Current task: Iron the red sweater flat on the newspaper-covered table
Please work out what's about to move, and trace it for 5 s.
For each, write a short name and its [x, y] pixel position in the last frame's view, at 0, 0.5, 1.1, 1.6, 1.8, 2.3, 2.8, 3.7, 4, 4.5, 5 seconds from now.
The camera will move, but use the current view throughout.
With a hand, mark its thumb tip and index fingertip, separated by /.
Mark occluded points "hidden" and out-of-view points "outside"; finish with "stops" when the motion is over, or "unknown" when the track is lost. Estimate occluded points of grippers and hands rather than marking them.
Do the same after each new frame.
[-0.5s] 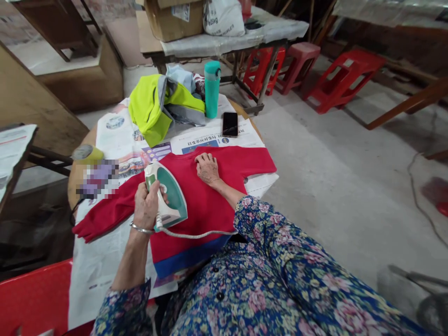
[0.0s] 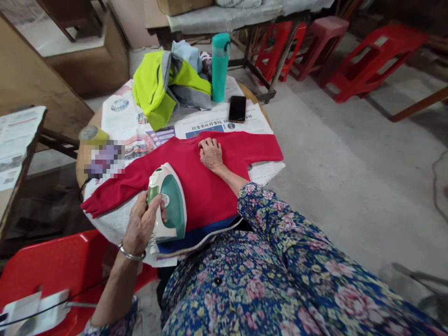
teal and white steam iron: [168, 202] [188, 204] [212, 188] [210, 183] [208, 184] [202, 185] [210, 185] [225, 185] [215, 164] [210, 193] [218, 193]
left hand: [166, 193]/[159, 204] [188, 192]/[182, 201] [211, 169]/[204, 180] [206, 159]/[202, 170] [204, 163]/[202, 171] [195, 172]/[190, 177] [184, 157]/[180, 162] [215, 172]/[213, 170] [195, 168]/[195, 168] [174, 168]/[176, 168] [175, 168]/[176, 166]
right hand: [202, 149]/[197, 148] [201, 150]/[197, 148] [202, 156]/[198, 157] [203, 165]/[202, 168] [201, 168]/[202, 172] [190, 181]/[198, 179] unknown

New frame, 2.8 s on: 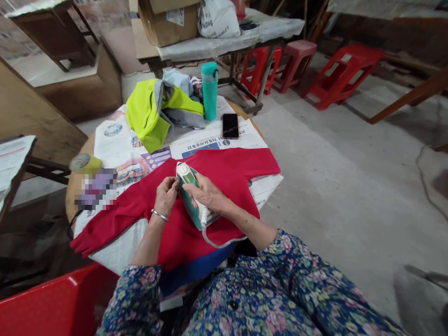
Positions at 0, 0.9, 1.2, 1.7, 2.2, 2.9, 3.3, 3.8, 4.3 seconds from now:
teal and white steam iron: [212, 207] [228, 206] [215, 184] [213, 217] [221, 214] [231, 219] [234, 219] [238, 220] [224, 203]
left hand: [183, 179]/[178, 183] [215, 191]/[213, 189] [194, 187]/[194, 188] [173, 188]/[175, 188] stops

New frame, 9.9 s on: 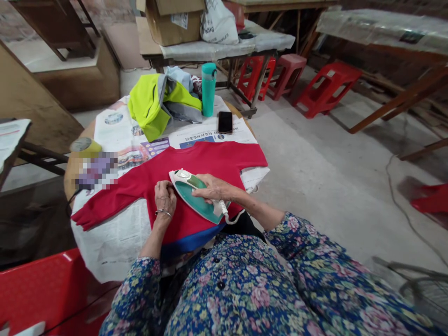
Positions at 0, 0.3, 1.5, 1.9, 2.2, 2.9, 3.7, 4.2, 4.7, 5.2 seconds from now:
teal and white steam iron: [197, 196] [211, 199] [204, 195] [203, 195] [204, 195] [197, 192] [225, 188] [217, 160] [243, 171] [227, 182]
left hand: [167, 189]/[172, 187] [169, 189]/[174, 187] [173, 187]/[177, 186] [173, 188]/[177, 186] [173, 188]/[176, 186] [169, 189]/[174, 187] [171, 189]/[175, 188] [170, 189]/[174, 188] [171, 191]/[176, 190] [189, 154]/[192, 153]
right hand: [190, 195]/[191, 190] [207, 198]/[209, 194] [197, 194]/[204, 191] [196, 196]/[203, 192] [196, 196]/[203, 192] [191, 193]/[194, 188] [221, 185]/[226, 182] [211, 157]/[215, 154] [238, 167]/[244, 166] [224, 183]/[231, 181]

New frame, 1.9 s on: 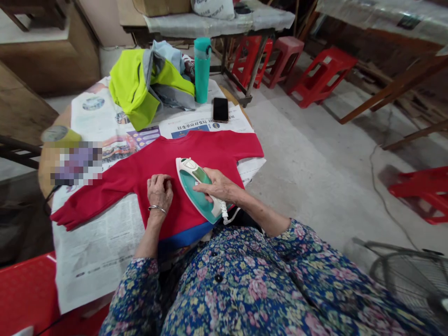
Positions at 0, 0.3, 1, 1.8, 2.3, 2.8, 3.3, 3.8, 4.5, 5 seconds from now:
teal and white steam iron: [199, 189] [199, 189] [192, 186] [221, 181] [212, 151] [240, 162] [224, 175] [223, 175] [219, 173] [219, 171]
left hand: [166, 181]/[170, 180] [166, 182]/[170, 180] [162, 182]/[167, 180] [164, 183]/[168, 181] [163, 183]/[167, 181] [164, 185]/[169, 183] [181, 145]/[185, 144] [184, 145]/[186, 144] [186, 139]/[189, 138] [173, 157]/[177, 150]
right hand: [191, 189]/[198, 185] [191, 189]/[198, 185] [185, 187]/[189, 181] [217, 177]/[223, 174] [206, 148]/[210, 145] [234, 158]/[241, 157] [220, 176]/[227, 173] [220, 178]/[225, 174] [217, 176]/[221, 171] [215, 174]/[219, 169]

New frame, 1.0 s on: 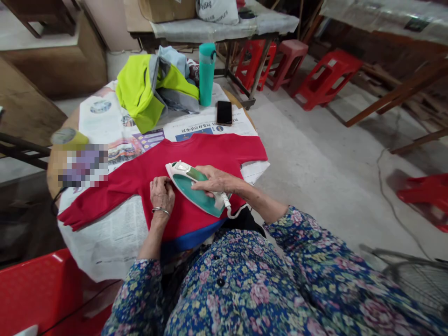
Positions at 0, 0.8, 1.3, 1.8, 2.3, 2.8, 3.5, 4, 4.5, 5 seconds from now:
teal and white steam iron: [195, 189] [225, 184] [216, 154] [244, 165] [227, 178] [227, 178] [223, 176] [223, 174] [216, 164] [211, 169]
left hand: [165, 184]/[170, 182] [167, 184]/[172, 183] [166, 184]/[171, 183] [168, 187]/[172, 185] [185, 147]/[188, 146] [188, 147]/[189, 146] [189, 141]/[193, 140] [177, 159]/[180, 152] [183, 166]/[176, 154] [170, 179]/[168, 166]
right hand: [189, 190]/[192, 184] [220, 180]/[226, 177] [209, 151]/[214, 148] [238, 161]/[244, 160] [223, 178]/[231, 176] [224, 181]/[229, 177] [220, 179]/[225, 174] [219, 177]/[223, 172] [208, 159]/[216, 156] [201, 166]/[208, 160]

